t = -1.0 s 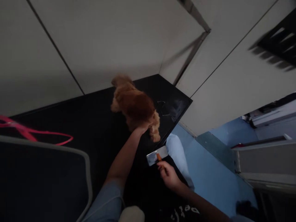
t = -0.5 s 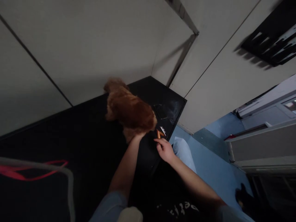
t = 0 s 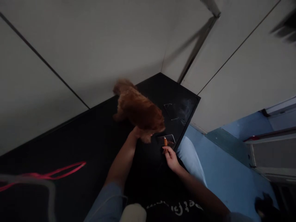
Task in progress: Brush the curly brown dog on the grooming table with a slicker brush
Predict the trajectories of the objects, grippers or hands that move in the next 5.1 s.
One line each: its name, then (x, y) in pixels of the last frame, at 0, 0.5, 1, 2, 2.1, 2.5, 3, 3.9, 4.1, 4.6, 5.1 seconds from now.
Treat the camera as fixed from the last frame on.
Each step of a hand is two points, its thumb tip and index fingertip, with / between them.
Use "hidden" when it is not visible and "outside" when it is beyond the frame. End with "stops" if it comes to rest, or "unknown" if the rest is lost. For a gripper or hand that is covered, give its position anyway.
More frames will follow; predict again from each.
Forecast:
slicker brush with orange handle: (166, 141) (160, 133) (156, 148) (158, 142) (156, 145) (155, 139) (158, 140) (159, 134) (158, 139) (157, 145) (160, 136)
curly brown dog: (139, 111) (140, 111) (143, 114) (145, 113) stops
left hand: (144, 119)/(148, 123) (148, 116)/(156, 128) (151, 119)/(157, 128) (155, 125)/(156, 127) (155, 126)/(156, 128) (154, 126)/(157, 126) (153, 127)/(156, 126) (154, 128)/(157, 127) stops
right hand: (166, 151)/(162, 149) (158, 147)/(153, 141) (152, 152)/(150, 146) (152, 148)/(150, 142) (151, 147)/(150, 141) (149, 148)/(150, 138) (149, 147)/(150, 136) (148, 145)/(147, 140) (149, 146)/(149, 140) (146, 147)/(146, 142) (147, 144)/(148, 141)

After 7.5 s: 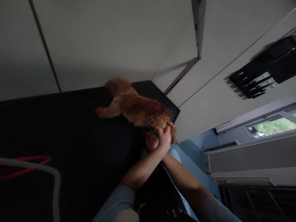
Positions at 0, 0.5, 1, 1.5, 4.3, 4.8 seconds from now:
slicker brush with orange handle: hidden hidden hidden (158, 141) (145, 152) (145, 151)
curly brown dog: hidden hidden (144, 114) (133, 118) hidden (117, 167)

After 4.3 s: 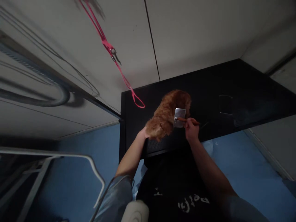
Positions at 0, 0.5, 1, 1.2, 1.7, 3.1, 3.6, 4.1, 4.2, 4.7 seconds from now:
slicker brush with orange handle: (181, 118) (173, 109) (193, 136) (171, 126) (168, 138) (174, 142) (174, 137) (165, 128) (156, 135) (154, 111)
curly brown dog: hidden (162, 117) (172, 114) (172, 110) (168, 115) (193, 129) (201, 136) (183, 117) (177, 117) (180, 94)
right hand: (180, 120)/(182, 123) (175, 100)/(177, 102) (188, 142)/(184, 143) (169, 139)/(166, 137) (168, 140)/(163, 138) (172, 152)/(165, 150) (170, 149)/(166, 148) (163, 137)/(161, 136) (158, 139)/(156, 138) (148, 135)/(150, 132)

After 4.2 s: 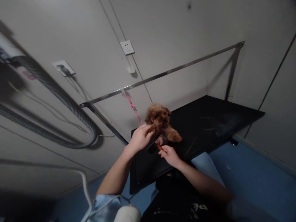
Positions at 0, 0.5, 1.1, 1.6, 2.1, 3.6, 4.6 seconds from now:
slicker brush with orange handle: (158, 144) (154, 128) (145, 131) (143, 126) (149, 127) (137, 134) (139, 132)
curly brown dog: (160, 123) (158, 115) (154, 114) (152, 115) (148, 115) (150, 120) (151, 118)
left hand: (154, 131)/(155, 131) (150, 117)/(148, 122) (138, 113)/(140, 118) (130, 114)/(132, 119) (128, 119)/(128, 123) (127, 122)/(127, 125) (129, 120)/(131, 123)
right hand: (159, 146)/(158, 147) (152, 139)/(153, 140) (149, 137)/(151, 137) (150, 133)/(151, 135) (152, 127)/(152, 128) (146, 131)/(145, 135) (148, 129)/(148, 135)

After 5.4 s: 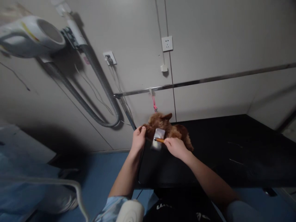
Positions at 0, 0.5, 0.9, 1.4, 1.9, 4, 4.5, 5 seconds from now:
slicker brush with orange handle: (159, 139) (162, 143) (154, 142) (161, 139) (166, 140) (163, 137) (162, 144) (162, 133)
left hand: (146, 126)/(148, 128) (145, 126)/(148, 127) (146, 125)/(148, 127) (148, 126)/(152, 126) (147, 126)/(151, 126) (166, 106)/(164, 112) (168, 105)/(165, 112) (166, 107)/(163, 113)
right hand: (166, 141)/(166, 146) (166, 142)/(168, 147) (163, 144)/(164, 148) (167, 142)/(166, 146) (170, 140)/(171, 144) (159, 143)/(161, 146) stops

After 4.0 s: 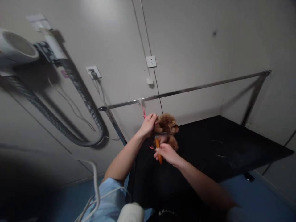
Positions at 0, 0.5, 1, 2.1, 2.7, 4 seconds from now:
slicker brush with orange handle: (158, 143) (157, 150) (156, 139) (152, 167) (160, 147) (155, 154)
curly brown dog: (166, 130) (168, 132) (169, 132) (171, 139) (171, 137) (166, 139)
left hand: (159, 112)/(157, 118) (160, 111)/(158, 118) (159, 113)/(156, 119) (162, 117)/(159, 122) (160, 116)/(158, 120) (152, 119)/(150, 124)
right hand: (154, 150)/(157, 153) (155, 150)/(156, 154) (155, 151)/(157, 152) (153, 163)/(154, 168) (156, 156)/(159, 157) (156, 160)/(157, 166)

